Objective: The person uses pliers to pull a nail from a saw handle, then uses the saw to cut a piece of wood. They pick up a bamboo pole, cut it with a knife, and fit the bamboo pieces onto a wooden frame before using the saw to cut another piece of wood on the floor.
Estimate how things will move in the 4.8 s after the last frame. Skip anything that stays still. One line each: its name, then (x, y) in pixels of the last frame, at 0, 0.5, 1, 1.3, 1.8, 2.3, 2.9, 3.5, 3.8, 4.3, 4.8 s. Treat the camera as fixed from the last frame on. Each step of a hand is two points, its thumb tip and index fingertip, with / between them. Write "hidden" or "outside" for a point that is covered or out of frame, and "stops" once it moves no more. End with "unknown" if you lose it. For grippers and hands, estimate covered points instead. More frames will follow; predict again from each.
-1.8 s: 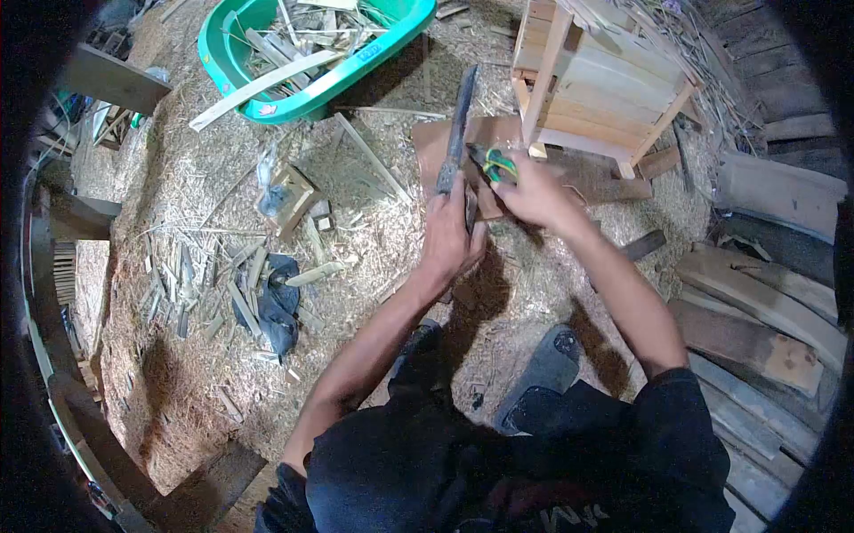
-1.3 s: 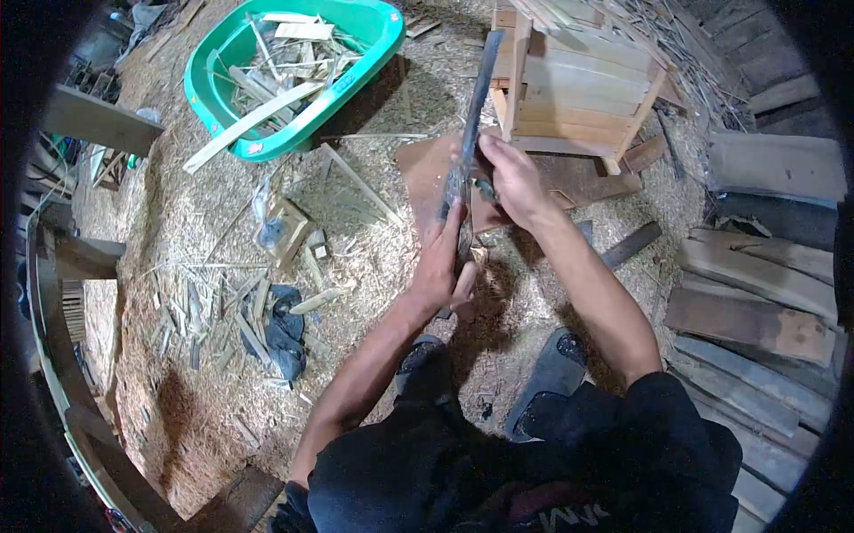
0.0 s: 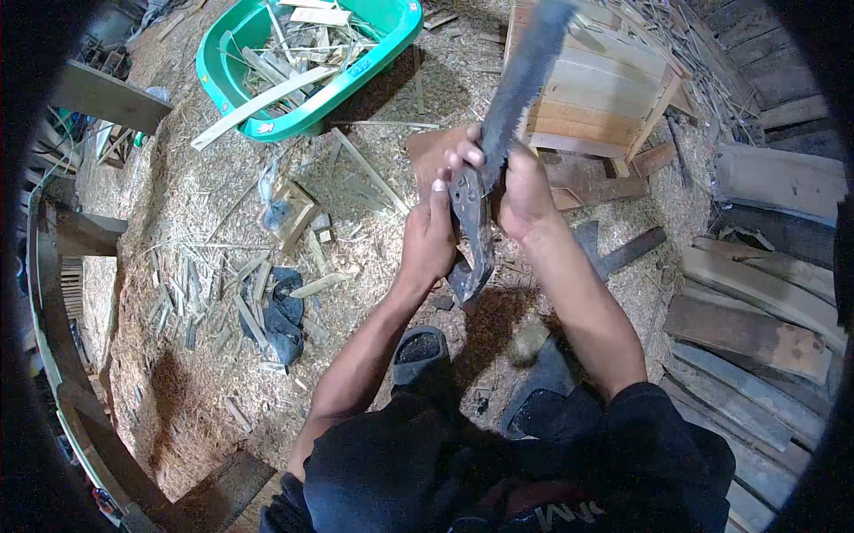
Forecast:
hand saw with dark handle: (491, 153) (497, 149) (500, 152) (490, 151) (430, 146) (452, 161) (466, 163) (478, 176) (473, 166) stops
left hand: (439, 180)/(462, 217) (443, 185)/(443, 196) (445, 182)/(441, 194) (441, 187)/(441, 207) (406, 170)/(427, 198) (440, 193)/(447, 219) (459, 185)/(459, 196) (461, 197)/(471, 209) (453, 190)/(461, 205) (451, 194)/(461, 208) (455, 202)/(459, 202)
right hand: (508, 117)/(466, 131) (497, 125)/(479, 138) (499, 129)/(486, 143) (486, 131)/(474, 143) (469, 140)/(457, 153) (443, 108)/(432, 126) (460, 108)/(447, 124) (487, 81)/(459, 91) (491, 74)/(462, 83) (477, 74)/(448, 86) (480, 79)/(449, 87)

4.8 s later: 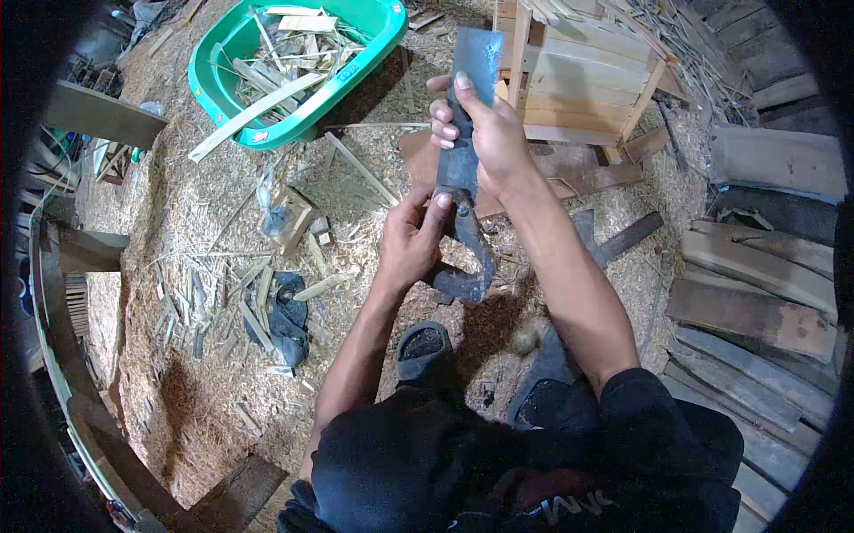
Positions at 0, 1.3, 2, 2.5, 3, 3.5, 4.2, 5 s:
hand saw with dark handle: (459, 165) (503, 159) (488, 159) (473, 161) (474, 167) (473, 172) stops
left hand: (445, 197)/(450, 196) (487, 233)/(463, 213) (489, 228)/(456, 181) (466, 212)/(461, 194) (462, 215)/(448, 206) (466, 230)/(453, 228) (455, 221)/(439, 214) (454, 218)/(442, 202)
right hand: (460, 76)/(432, 86) (556, 73)/(535, 101) (523, 75)/(501, 104) (506, 77)/(487, 106) (511, 88)/(490, 117) (511, 100)/(485, 131) (509, 103)/(490, 131) (518, 100)/(503, 129)

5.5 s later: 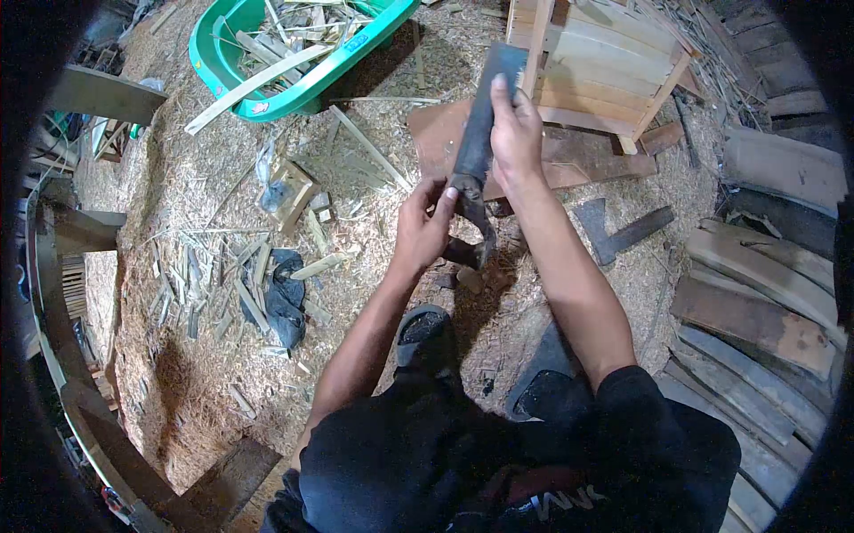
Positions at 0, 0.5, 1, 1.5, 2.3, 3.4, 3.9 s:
hand saw with dark handle: (475, 149) (467, 159) (469, 158) (424, 180) (391, 119) (362, 109) (359, 111)
green and yellow pliers: hidden hidden hidden (489, 146) (465, 154) (417, 158) (418, 162)
left hand: (455, 189)/(452, 173) (457, 187)/(463, 180) (450, 187)/(462, 180) (415, 173)/(431, 176) (373, 111)/(402, 129) (345, 118)/(379, 129) (341, 121)/(380, 136)
right hand: (500, 78)/(483, 93) (488, 78)/(474, 90) (489, 78)/(476, 96) (501, 146)/(515, 136) (460, 203)/(484, 144) (434, 190)/(451, 128) (432, 199)/(444, 133)

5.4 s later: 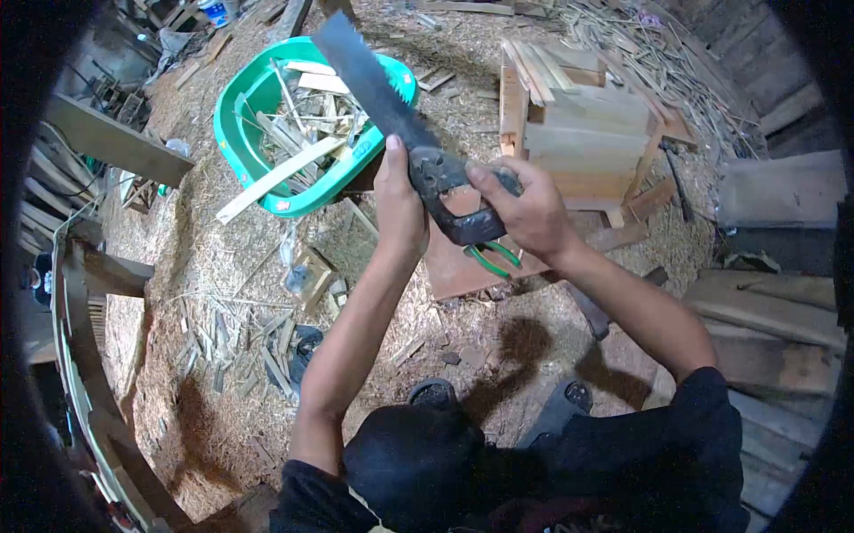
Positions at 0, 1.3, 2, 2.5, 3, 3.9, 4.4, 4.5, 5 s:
hand saw with dark handle: (411, 136) hidden hidden (739, 18) (725, 104) (703, 13) (672, 7) (665, 5) (641, 23)
pale bamboo strip: hidden hidden hidden hidden hidden hidden hidden (674, 16) (660, 66)

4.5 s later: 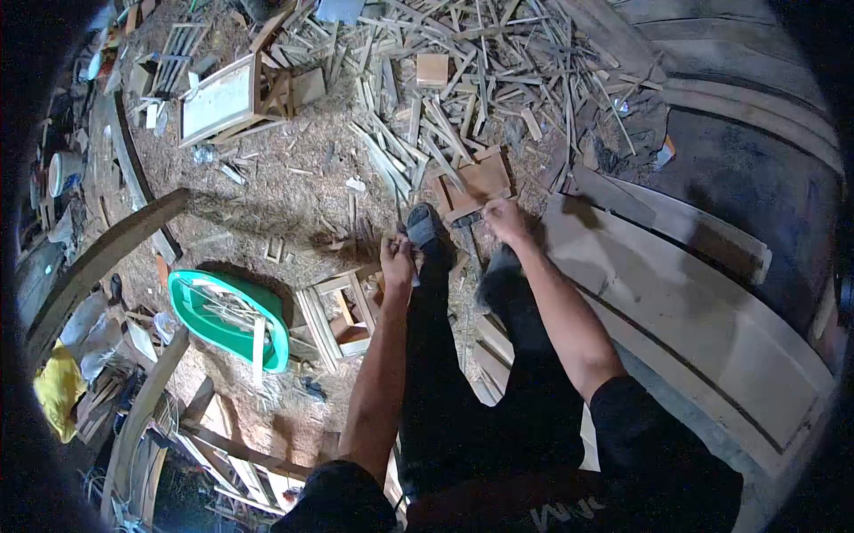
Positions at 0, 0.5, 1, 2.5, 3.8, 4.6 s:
hand saw with dark handle: (399, 224) (406, 154) (428, 161) hidden outside outside
pale bamboo strip: (462, 113) (468, 118) (488, 111) hidden hidden hidden
left hand: (405, 237)/(402, 237) (417, 171)/(420, 168) (438, 175)/(441, 171) unknown
right hand: (484, 212)/(484, 210) (468, 136)/(470, 139) (478, 131)/(481, 132) unknown

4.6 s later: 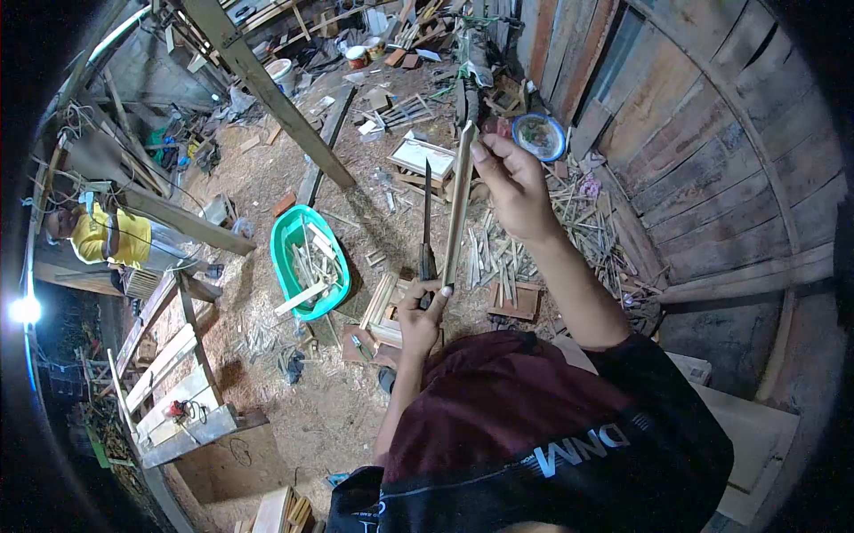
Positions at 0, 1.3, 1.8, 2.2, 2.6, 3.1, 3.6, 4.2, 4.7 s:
hand saw with dark handle: (427, 240) (548, 224) (557, 256) (541, 222) (532, 204) (540, 206) (539, 209) (555, 203) (545, 223)
pale bamboo strip: (458, 207) (595, 205) (602, 273) (573, 240) (552, 224) (541, 252) stops
long weathered bamboo strip: hidden hidden hidden hidden hidden (568, 222) (572, 220) (581, 202) (584, 220)
left hand: (446, 291)/(444, 285) (545, 231)/(537, 220) (560, 256)/(565, 258) (544, 232)/(544, 234) (537, 225)/(535, 223) (546, 220)/(542, 218) (544, 220)/(539, 218) (562, 218)/(555, 217) (553, 237)/(545, 237)
right hand: (476, 148)/(461, 154) (588, 217)/(580, 213) (596, 275)/(593, 278) (568, 253)/(565, 258) (556, 233)/(551, 238) (550, 224)/(550, 230) (563, 220)/(560, 220) (583, 228)/(582, 234) (579, 240)/(584, 241)

